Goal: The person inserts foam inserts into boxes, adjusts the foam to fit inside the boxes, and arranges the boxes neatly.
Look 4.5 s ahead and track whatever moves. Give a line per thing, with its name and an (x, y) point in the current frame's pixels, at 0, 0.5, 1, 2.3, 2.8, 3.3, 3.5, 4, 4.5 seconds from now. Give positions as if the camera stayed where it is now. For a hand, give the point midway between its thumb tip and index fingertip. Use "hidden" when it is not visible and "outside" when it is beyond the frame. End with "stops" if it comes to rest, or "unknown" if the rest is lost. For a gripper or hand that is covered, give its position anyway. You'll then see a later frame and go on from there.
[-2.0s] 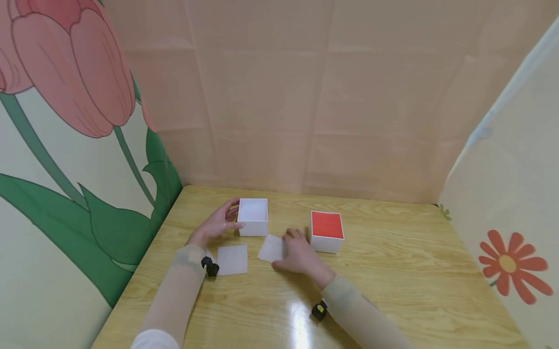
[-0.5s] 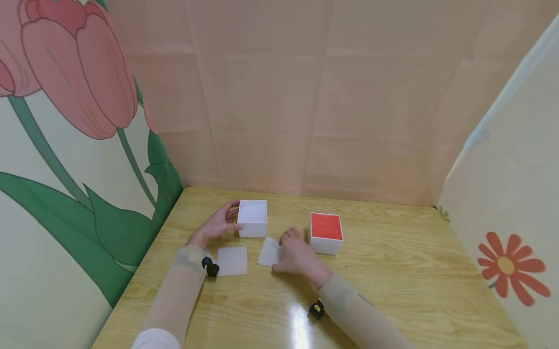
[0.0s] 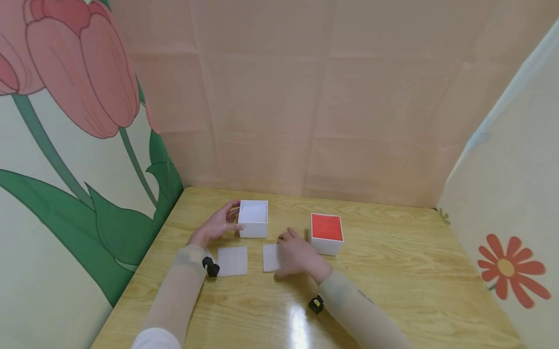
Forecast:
white square foam sheet: (273, 258) (272, 260) (273, 258) (275, 252) (266, 221) (255, 211) stops
right hand: (287, 260) (284, 260) (285, 260) (291, 251) (283, 222) (272, 213) (271, 212) stops

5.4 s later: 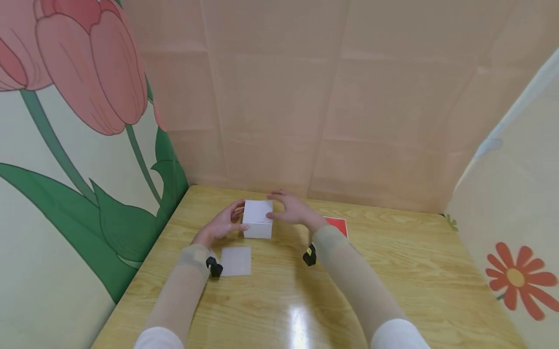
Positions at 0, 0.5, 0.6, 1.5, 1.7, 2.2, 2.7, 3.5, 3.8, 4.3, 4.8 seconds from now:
right hand: (277, 206) (277, 211) (277, 211) (261, 211) (261, 212) (260, 207) (262, 209) (274, 215) (274, 215) (262, 211) (267, 196)

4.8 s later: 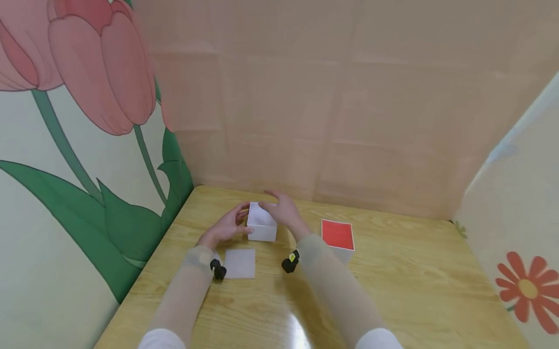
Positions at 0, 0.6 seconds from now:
right hand: (271, 199) (283, 213)

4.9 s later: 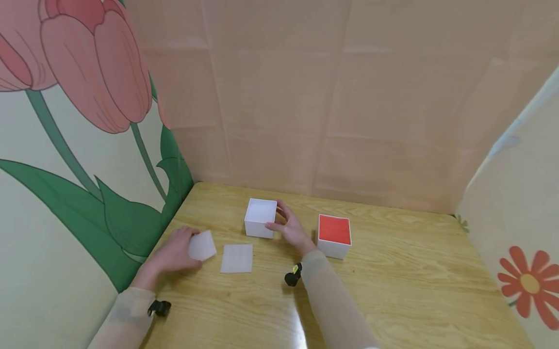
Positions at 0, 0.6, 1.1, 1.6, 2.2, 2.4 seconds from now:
white square foam sheet: (202, 246) (228, 223) (254, 211) (261, 209) stops
left hand: (210, 247) (239, 225) (264, 212) (271, 209) stops

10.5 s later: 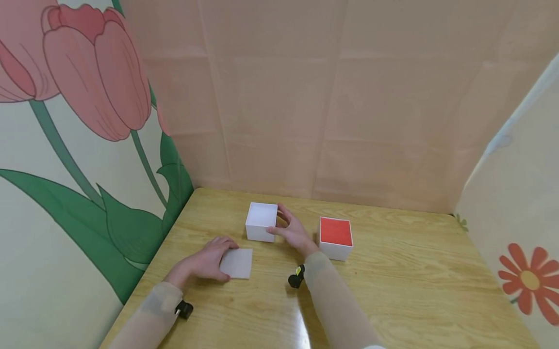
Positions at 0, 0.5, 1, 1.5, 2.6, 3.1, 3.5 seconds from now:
white square foam sheet: (236, 263) (234, 258) (243, 233) (261, 215) stops
left hand: (245, 263) (244, 258) (251, 233) (268, 215) (271, 214) (269, 211) (264, 213)

